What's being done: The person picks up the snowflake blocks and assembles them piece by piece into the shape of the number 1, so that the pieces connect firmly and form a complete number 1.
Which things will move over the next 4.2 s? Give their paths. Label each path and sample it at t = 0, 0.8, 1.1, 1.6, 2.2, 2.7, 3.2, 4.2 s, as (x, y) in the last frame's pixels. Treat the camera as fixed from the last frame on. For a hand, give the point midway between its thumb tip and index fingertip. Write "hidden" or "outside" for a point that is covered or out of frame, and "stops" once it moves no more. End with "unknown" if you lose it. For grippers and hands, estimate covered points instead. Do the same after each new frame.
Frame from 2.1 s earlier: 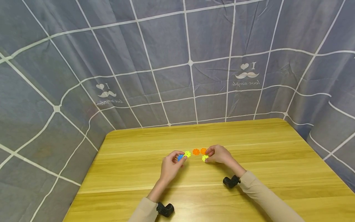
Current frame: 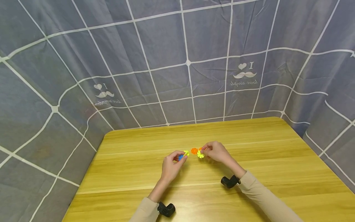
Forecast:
yellow snowflake block: (200, 154) (195, 147) (194, 146) (192, 147) stops
right hand: (200, 152) (194, 145) (194, 144) stops

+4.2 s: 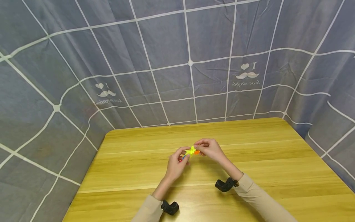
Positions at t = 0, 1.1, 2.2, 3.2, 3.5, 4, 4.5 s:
multicolored snowflake block chain: (183, 158) (177, 163) (175, 163) (177, 163) stops
yellow snowflake block: (192, 149) (181, 147) (179, 147) (182, 147) (183, 148) stops
yellow snowflake block: (188, 153) (188, 153) (187, 153) (188, 152) (189, 149) (193, 145) (193, 144)
left hand: (189, 152) (179, 151) (178, 150) (181, 150) (182, 151) stops
right hand: (193, 146) (193, 149) (185, 155) (187, 152) (189, 148) (191, 144) (192, 142)

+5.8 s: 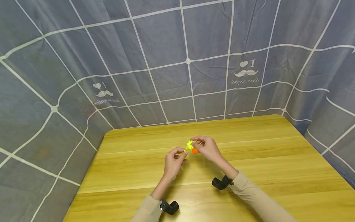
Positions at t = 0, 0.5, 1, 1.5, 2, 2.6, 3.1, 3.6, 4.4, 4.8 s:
right hand: (190, 143) (191, 142) (192, 142) (191, 143) (192, 143) (198, 142) (204, 142) (205, 145) (201, 150) (201, 150)

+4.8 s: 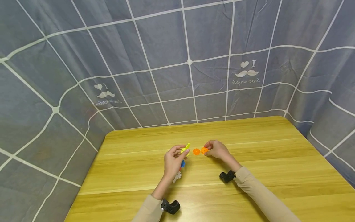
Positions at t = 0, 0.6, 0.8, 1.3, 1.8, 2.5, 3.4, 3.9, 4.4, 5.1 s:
yellow snowflake block: (188, 146) (187, 145) (186, 145) (186, 146) (187, 147) (189, 149) (191, 152) stops
light orange snowflake block: (205, 150) (205, 152) (206, 151) (201, 146) (198, 143) (195, 143) (194, 146) stops
left hand: (186, 149) (185, 149) (185, 149) (185, 150) (185, 150) (188, 152) (190, 155) stops
right hand: (203, 151) (205, 151) (205, 150) (201, 146) (198, 143) (194, 141) (193, 144) (195, 145) stops

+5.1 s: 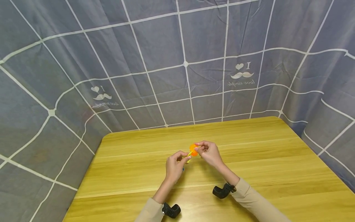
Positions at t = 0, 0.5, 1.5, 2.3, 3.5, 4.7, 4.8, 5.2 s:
multicolored snowflake block chain: (185, 165) (188, 162) (190, 163) (184, 157) (181, 155) stops
dark orange snowflake block: (195, 154) (195, 154) (195, 154) (195, 154) (194, 152) (195, 145) (195, 145) (196, 142)
left hand: (189, 157) (190, 157) (191, 158) (190, 153) (185, 150) stops

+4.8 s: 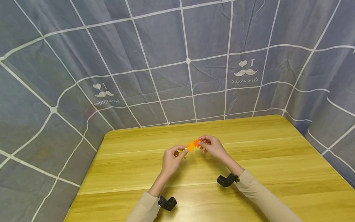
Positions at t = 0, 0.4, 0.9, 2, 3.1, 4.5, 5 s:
multicolored snowflake block chain: (181, 154) (183, 154) (183, 155) (184, 155) (185, 156) (195, 160) (195, 153)
yellow snowflake block: (186, 149) (188, 150) (188, 150) hidden hidden (196, 145) (193, 139)
light orange snowflake block: (191, 146) (192, 147) (192, 148) (193, 147) (194, 150) (197, 139) (193, 135)
dark orange snowflake block: (197, 143) (198, 141) (198, 142) (198, 143) (199, 146) (198, 133) (193, 130)
left hand: (187, 149) (188, 150) (188, 150) (189, 149) (190, 151) (196, 149) (193, 142)
right hand: (196, 142) (197, 140) (197, 141) (197, 143) (197, 147) (198, 131) (204, 137)

